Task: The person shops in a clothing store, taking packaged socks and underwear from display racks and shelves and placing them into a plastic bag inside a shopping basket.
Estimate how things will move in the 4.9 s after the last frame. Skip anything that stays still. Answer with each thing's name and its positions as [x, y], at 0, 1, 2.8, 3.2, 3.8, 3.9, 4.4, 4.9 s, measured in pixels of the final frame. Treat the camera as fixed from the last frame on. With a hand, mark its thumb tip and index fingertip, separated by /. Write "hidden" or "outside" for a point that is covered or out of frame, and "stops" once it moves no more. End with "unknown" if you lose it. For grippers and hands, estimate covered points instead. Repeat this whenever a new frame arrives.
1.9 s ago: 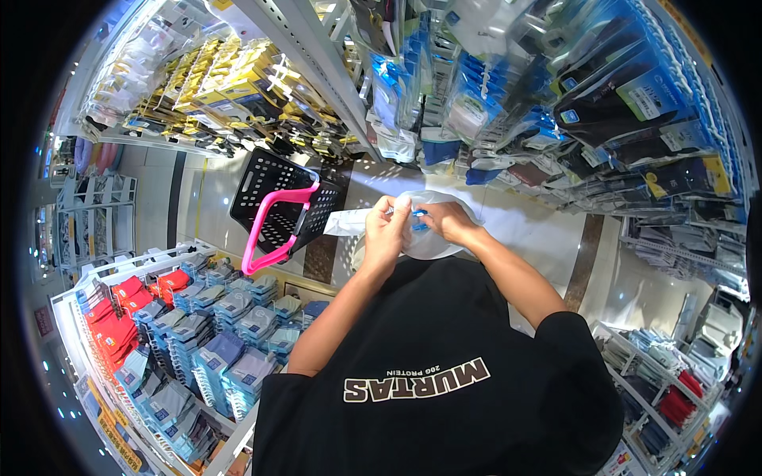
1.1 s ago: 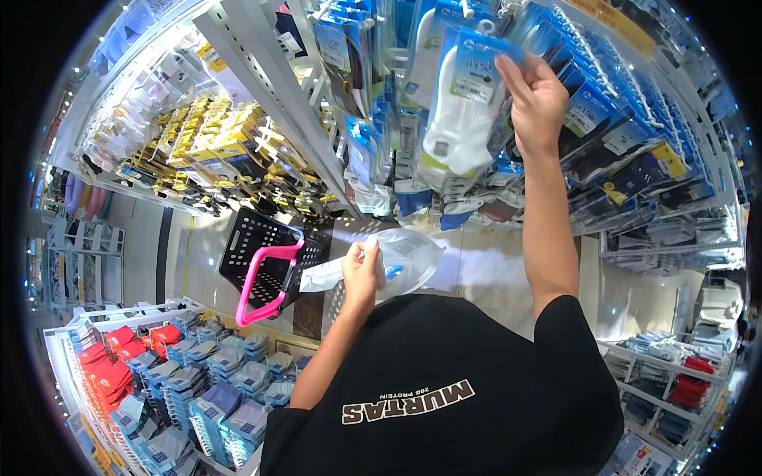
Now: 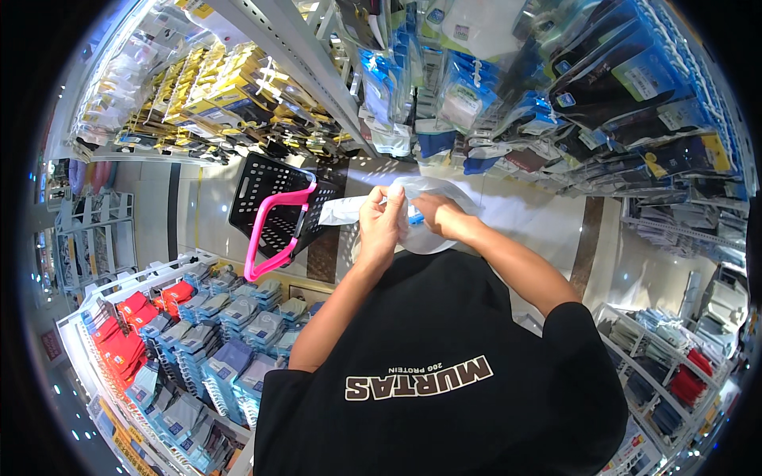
black shopping basket with pink handle: [283, 207] [283, 207] [283, 207] [283, 207] [282, 219] [283, 227] [270, 232] [243, 234]
white mesh bag for socks: [423, 217] [396, 209] [203, 199] [199, 191] [199, 232] [210, 229] [239, 219] [231, 227]
white mesh bag for underwear: hidden hidden hidden [290, 218] [290, 218] [290, 218] [290, 218] [311, 216]
white socks in blue-topped pack: [416, 219] [409, 197] [491, 7] [491, 7] hidden hidden hidden hidden
left hand: [399, 189]/[400, 202] [367, 185]/[373, 196] [252, 176]/[263, 177] [228, 221]/[225, 221] [256, 279]/[255, 279] [252, 289]/[252, 288] [256, 305]/[251, 308] [239, 330]/[256, 347]
right hand: [425, 215]/[417, 209] [434, 191]/[435, 175] [369, 183]/[366, 133] [271, 151]/[271, 153] [239, 192]/[239, 194] [246, 193]/[247, 194] [264, 192]/[265, 190] [334, 205]/[330, 205]

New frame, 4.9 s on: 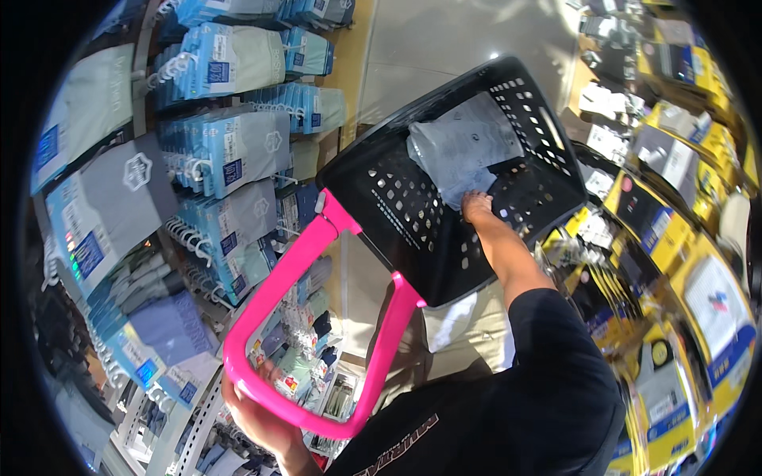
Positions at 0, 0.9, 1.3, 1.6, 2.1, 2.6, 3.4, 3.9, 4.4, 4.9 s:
black shopping basket with pink handle: [450, 184] [470, 169] [491, 133] [485, 128] [483, 100] [475, 47] [435, 9] stops
white mesh bag for underwear: [458, 181] [465, 213] [470, 252] hidden hidden hidden hidden [134, 470] [213, 414] [221, 474]
left hand: [241, 396]/[225, 364] [316, 371]/[279, 346] [389, 351]/[334, 306] [434, 385]/[302, 347] [480, 379]/[464, 331] [567, 283]/[584, 226] [145, 297]/[178, 260] [190, 360]/[204, 338] [224, 345]/[231, 336] [231, 388]/[242, 388]
right hand: [469, 214]/[469, 196] [471, 185]/[468, 181] [547, 169]/[545, 167] unknown

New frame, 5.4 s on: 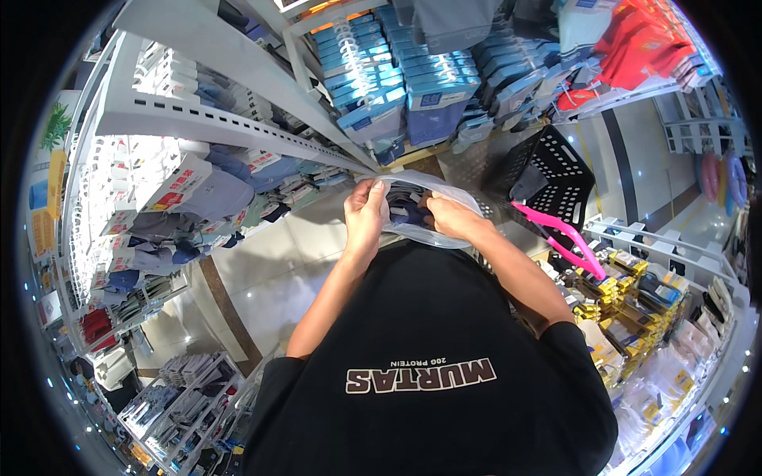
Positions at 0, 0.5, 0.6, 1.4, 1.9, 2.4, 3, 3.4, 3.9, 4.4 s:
white mesh bag for underwear: [423, 209] [391, 203] [398, 192] [438, 165] [468, 193] [440, 205] [394, 199] [399, 195] [399, 192] [392, 193]
left hand: [381, 183]/[389, 189] [357, 189]/[362, 193] [363, 185]/[368, 190] [414, 200]/[403, 207] [451, 171]/[436, 134] [418, 190]/[416, 187] [385, 167]/[386, 171] [384, 170]/[386, 173] [378, 161]/[386, 171] [392, 174]/[399, 190]
right hand: [429, 221]/[425, 209] [422, 223]/[426, 220] [429, 216]/[433, 229] [464, 188]/[476, 198] [511, 194]/[524, 198] [468, 194]/[474, 191] [398, 204]/[413, 201] [412, 186]/[432, 191] [409, 184]/[426, 188] [410, 193]/[411, 189]

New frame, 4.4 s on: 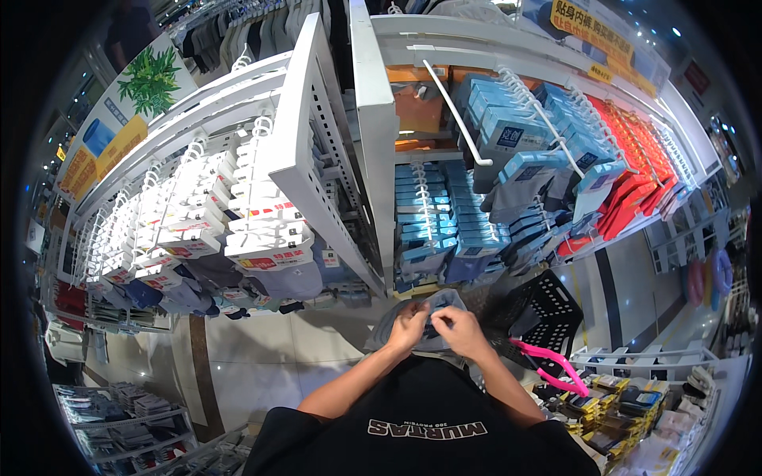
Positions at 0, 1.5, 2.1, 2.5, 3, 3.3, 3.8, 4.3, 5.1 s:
white mesh bag for underwear: [423, 319] [428, 336] [415, 339] [419, 338] [420, 336] [407, 325] [410, 334] [405, 331] [423, 334]
navy underwear with blue header card: hidden [442, 328] [459, 170] [425, 134] [418, 151] [418, 151] [418, 151] [418, 151] hidden
blue underwear with blue header card: hidden hidden hidden hidden hidden hidden [411, 330] [446, 301] [434, 136]
left hand: [426, 304]/[427, 318] [415, 304]/[418, 316] [406, 311]/[405, 327] [408, 307]/[406, 327] [399, 308]/[403, 318] [395, 297]/[400, 307] [397, 306]/[402, 315] [397, 300]/[403, 306] [408, 311]/[412, 319]
right hand: [439, 322]/[440, 319] [458, 333]/[457, 317] [489, 162]/[491, 142] [444, 105]/[449, 106] [429, 231]/[430, 219] [428, 319]/[424, 317] [413, 334]/[413, 320] [471, 282]/[471, 271] [457, 117]/[460, 115]

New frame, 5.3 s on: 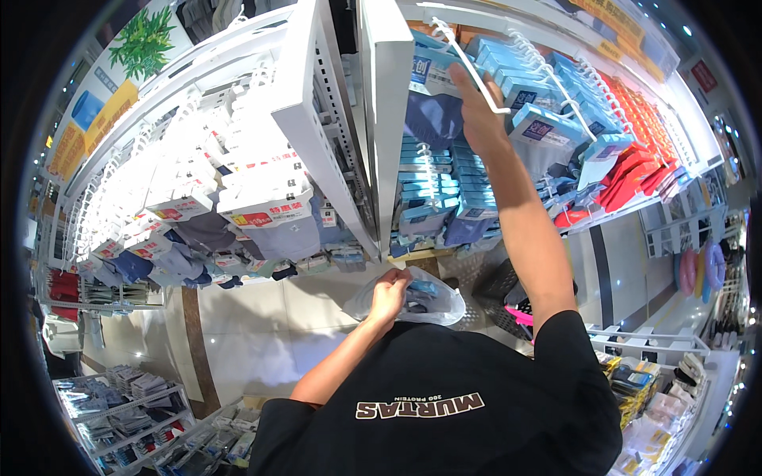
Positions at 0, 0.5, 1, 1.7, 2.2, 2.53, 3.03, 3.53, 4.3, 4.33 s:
white mesh bag for underwear: [419, 297] [421, 296] [415, 291] [413, 291] [417, 292] [422, 299] [419, 294] [421, 292] [439, 301] [438, 300]
blue underwear with blue header card: [436, 98] [427, 117] [427, 117] [427, 117] [427, 117] hidden hidden hidden hidden hidden
gray underwear with blue header card: hidden hidden [413, 286] [426, 283] [476, 165] [439, 107] [431, 124] stops
left hand: [407, 277]/[412, 279] [401, 269]/[406, 279] [407, 263]/[411, 277] [390, 256]/[397, 265] [389, 261]/[396, 266] [399, 273]/[405, 281] [397, 267]/[404, 271] [408, 267]/[412, 273] [442, 284]/[442, 294] [439, 281]/[440, 291]
right hand: [454, 72]/[456, 70] [442, 175]/[457, 151] [417, 292]/[420, 274] [440, 286]/[444, 270] [517, 142]/[509, 136] [474, 82]/[472, 79] [432, 233]/[429, 230] [400, 296]/[391, 287] [417, 309]/[412, 304] [419, 309]/[415, 304]

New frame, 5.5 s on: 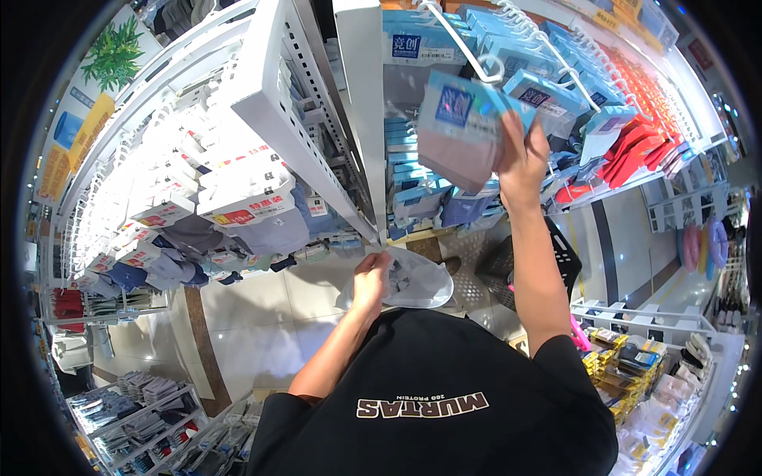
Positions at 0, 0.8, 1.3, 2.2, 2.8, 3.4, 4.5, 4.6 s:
white mesh bag for underwear: [407, 280] [419, 273] [420, 279] [438, 293] [422, 273] stops
dusty pink underwear with blue header card: [467, 133] [420, 98] [420, 98] [420, 98] [420, 98] [420, 98] hidden hidden
green striped underwear with blue header card: hidden hidden hidden hidden [435, 264] [457, 195] [424, 98] [424, 98]
left hand: [384, 253]/[392, 261] [392, 250]/[400, 252] [436, 266]/[443, 275] [433, 264]/[438, 269] [393, 242]/[401, 245] [385, 247]/[392, 249] [392, 248]/[399, 249] [401, 249]/[409, 250]
right hand: [511, 117]/[501, 109] [447, 202]/[447, 199] [400, 286]/[394, 280] [422, 278]/[414, 275] [466, 266]/[464, 254] [491, 174]/[485, 164] [413, 285]/[409, 278] [411, 280]/[406, 271]

